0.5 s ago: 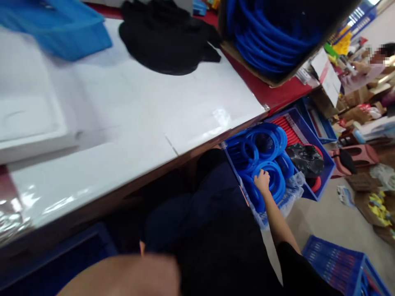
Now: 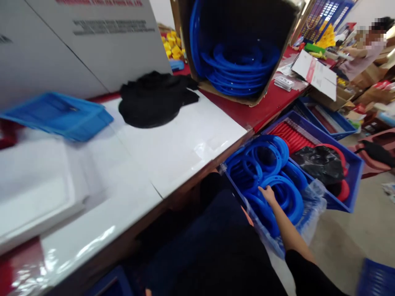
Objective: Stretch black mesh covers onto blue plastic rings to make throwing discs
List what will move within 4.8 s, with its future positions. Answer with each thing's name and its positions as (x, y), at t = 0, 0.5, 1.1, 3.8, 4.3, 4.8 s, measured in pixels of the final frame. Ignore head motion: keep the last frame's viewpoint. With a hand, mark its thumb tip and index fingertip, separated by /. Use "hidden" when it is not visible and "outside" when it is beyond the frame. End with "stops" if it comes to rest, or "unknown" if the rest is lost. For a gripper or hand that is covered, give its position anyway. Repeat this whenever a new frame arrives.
blue plastic ring: (281, 188) (284, 173) (184, 211) (184, 165) (186, 168) (188, 173)
bunch of blue plastic rings: hidden hidden hidden (266, 169) (198, 120) outside

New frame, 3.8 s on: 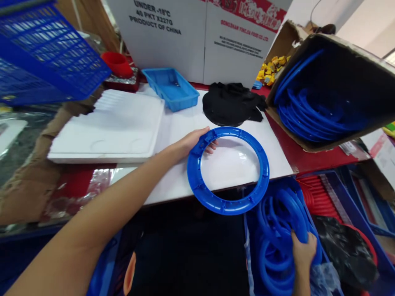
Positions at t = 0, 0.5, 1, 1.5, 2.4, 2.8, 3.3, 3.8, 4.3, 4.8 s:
blue plastic ring: (228, 170) (231, 176) (233, 182) (230, 178) (230, 181) (231, 187) (207, 179) (209, 165) stops
bunch of blue plastic rings: (290, 220) (267, 144) outside (163, 20) (173, 29) stops
black mesh cover with white logo: hidden hidden hidden hidden hidden hidden hidden (251, 127) (228, 143) (227, 149)
left hand: (211, 127)/(216, 142) (213, 128)/(217, 145) (215, 135)/(215, 143) (215, 136)/(214, 144) (215, 137)/(213, 143) (218, 151)/(217, 136) (203, 136)/(202, 130) (199, 130)/(200, 125) (231, 151)/(228, 129) (227, 154)/(224, 153)

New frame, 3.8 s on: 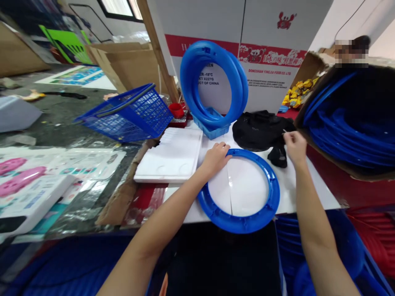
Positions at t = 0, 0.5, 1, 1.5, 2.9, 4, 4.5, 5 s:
black mesh cover with white logo: (279, 153) (256, 170) (256, 175) (237, 176) (238, 192) (240, 183) (240, 185) (239, 187)
left hand: (230, 156)/(230, 151) (261, 179)/(256, 155) (256, 181)/(253, 179) (237, 150)/(238, 151) (238, 168)/(235, 170) (241, 205)/(248, 174) unknown
right hand: (289, 132)/(290, 137) (252, 149)/(253, 151) (253, 155)/(255, 158) (264, 157)/(265, 160) (252, 172)/(256, 172) (255, 160)/(254, 150) (267, 158)/(273, 165) (257, 164)/(253, 159)

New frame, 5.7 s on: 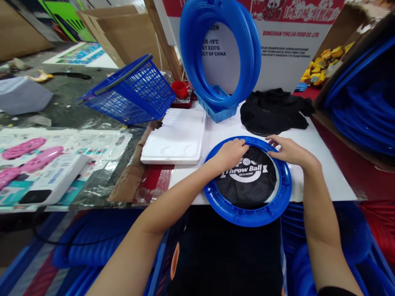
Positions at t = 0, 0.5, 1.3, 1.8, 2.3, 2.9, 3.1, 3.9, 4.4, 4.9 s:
blue plastic ring: (248, 181) (248, 181) (247, 181) (246, 181) (246, 182) (246, 181) (247, 180) (248, 178) (248, 167) (246, 165)
black mesh cover with white logo: (246, 175) (246, 177) (245, 173) (244, 172) (244, 171) (243, 168) (244, 166) (243, 170) (246, 162) (248, 163)
left hand: (243, 150)/(245, 151) (241, 150)/(247, 151) (244, 146)/(251, 145) (243, 147)/(250, 144) (241, 146)/(249, 143) (239, 144)/(245, 141) (235, 146)/(237, 145) (246, 200)/(252, 198) (249, 188)/(255, 183) (253, 191)/(249, 187)
right hand: (269, 152)/(264, 140) (254, 148)/(252, 148) (254, 142)/(253, 145) (253, 140)/(252, 142) (252, 140)/(252, 141) (252, 140)/(253, 142) (252, 140)/(255, 142) (253, 203)/(245, 193) (253, 186)/(248, 183) (255, 184)/(250, 183)

